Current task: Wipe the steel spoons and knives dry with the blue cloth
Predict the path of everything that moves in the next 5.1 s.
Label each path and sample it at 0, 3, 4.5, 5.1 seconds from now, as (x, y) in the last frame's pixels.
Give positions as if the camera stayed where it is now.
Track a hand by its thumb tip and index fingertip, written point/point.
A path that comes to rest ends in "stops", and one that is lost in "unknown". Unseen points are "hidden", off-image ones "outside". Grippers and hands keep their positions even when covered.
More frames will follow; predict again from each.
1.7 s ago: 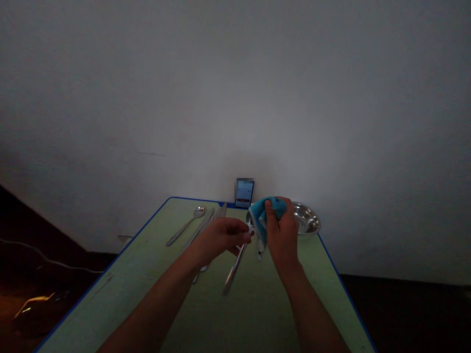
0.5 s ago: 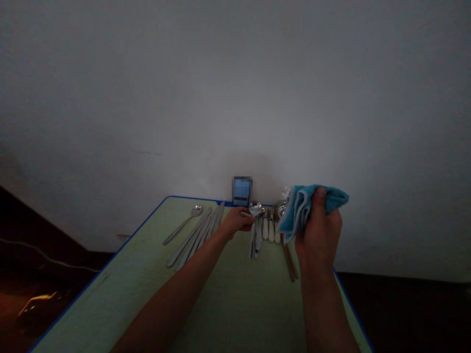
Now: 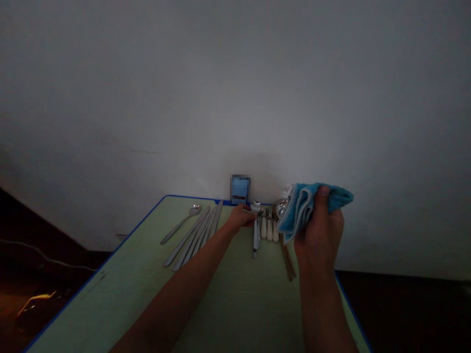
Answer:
left hand: (255, 210)/(254, 210) (258, 214)/(255, 214) (230, 207)/(228, 207) (215, 208)/(212, 207)

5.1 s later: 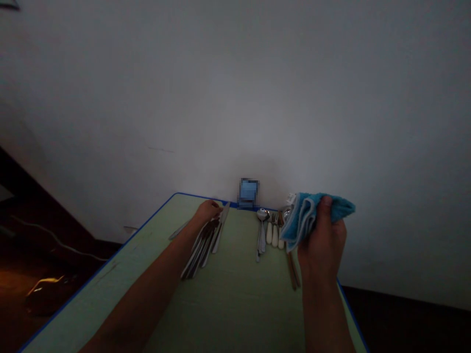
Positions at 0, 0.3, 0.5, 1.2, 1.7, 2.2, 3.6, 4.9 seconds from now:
blue cloth: (311, 214) (311, 214) (310, 214) (305, 215) (304, 216) (302, 215) (291, 219) (250, 223)
steel spoon: (183, 227) (183, 227) (183, 227) (195, 216) (195, 217) (195, 217) (207, 204) (210, 203)
left hand: (222, 209)/(220, 208) (211, 208)/(208, 207) (207, 209)/(202, 209) (197, 218)/(193, 217) (197, 220)/(194, 217) (198, 219)/(196, 217) (227, 207)/(215, 214) (242, 217)/(226, 226)
right hand: (328, 198)/(313, 212) (328, 198)/(313, 214) (327, 199)/(311, 213) (319, 201)/(306, 211) (319, 203)/(305, 212) (317, 203)/(303, 211) (300, 207)/(301, 205) (254, 216)/(250, 205)

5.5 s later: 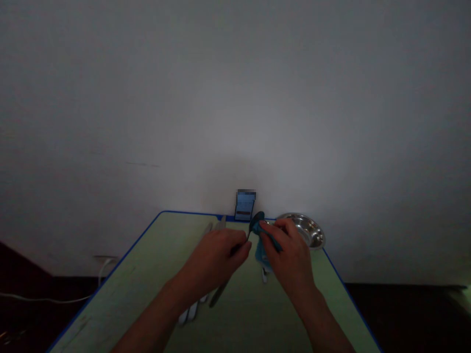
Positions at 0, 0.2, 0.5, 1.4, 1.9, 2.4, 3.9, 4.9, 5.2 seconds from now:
steel spoon: (237, 254) (237, 255) (236, 258) (235, 253) (238, 256) (237, 263) stops

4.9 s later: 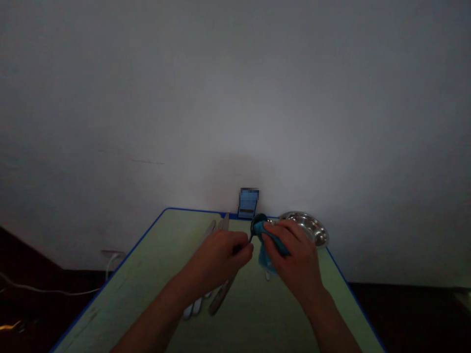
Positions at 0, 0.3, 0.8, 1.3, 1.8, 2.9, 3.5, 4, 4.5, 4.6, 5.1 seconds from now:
steel spoon: (238, 260) (241, 262) (241, 266) (239, 268) (239, 261) (239, 259) (237, 257) (239, 253) (242, 250) (242, 249) (238, 247)
left hand: (249, 247)/(236, 260) (250, 250)/(238, 262) (251, 254)/(239, 267) (250, 254)/(237, 268) (249, 249)/(237, 262) (249, 247)/(237, 259) (248, 246)/(234, 259) (249, 241)/(241, 259) (251, 237)/(247, 253) (251, 238)/(246, 253) (247, 242)/(239, 255)
right hand: (267, 235)/(264, 227) (266, 236)/(262, 228) (269, 233)/(266, 225) (273, 230)/(270, 222) (265, 238)/(261, 230) (265, 238)/(262, 228) (280, 227)/(280, 218) (280, 227)/(279, 218) (268, 238)/(265, 227) (269, 237)/(265, 226) (275, 232)/(271, 222)

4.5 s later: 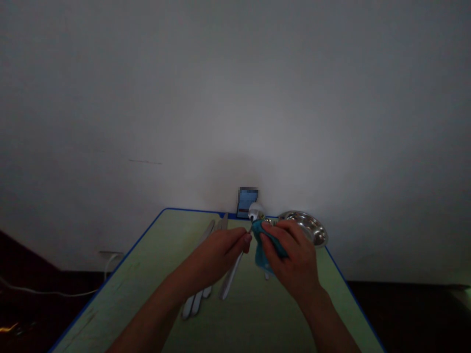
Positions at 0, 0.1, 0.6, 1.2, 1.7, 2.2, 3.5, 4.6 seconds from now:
left hand: (250, 237)/(246, 253) (249, 238)/(245, 253) (245, 242)/(238, 255) (241, 245)/(233, 258) (249, 244)/(240, 261) (248, 248)/(239, 260) (249, 246)/(239, 259) (245, 248)/(235, 262)
right hand: (266, 238)/(263, 227) (267, 237)/(264, 226) (274, 232)/(270, 222) (277, 228)/(274, 219) (262, 243)/(256, 232) (270, 237)/(264, 226) (266, 240)/(261, 229) (279, 229)/(275, 218)

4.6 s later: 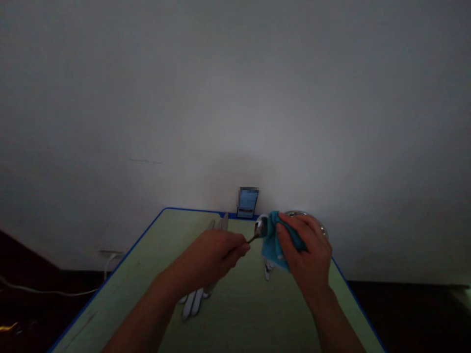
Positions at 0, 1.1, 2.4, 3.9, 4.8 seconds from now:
blue cloth: (274, 239) (270, 241) (287, 234) (273, 244) (266, 253)
steel spoon: (236, 252) (241, 255) (235, 233) (245, 254) (241, 249)
left hand: (248, 247)/(238, 260) (253, 251)/(239, 267) (246, 232)/(236, 246) (255, 255)/(245, 259) (243, 252)/(237, 259)
right hand: (282, 227)/(278, 216) (277, 231)/(271, 217) (302, 219)/(301, 209) (265, 231)/(270, 226) (265, 245)/(261, 241)

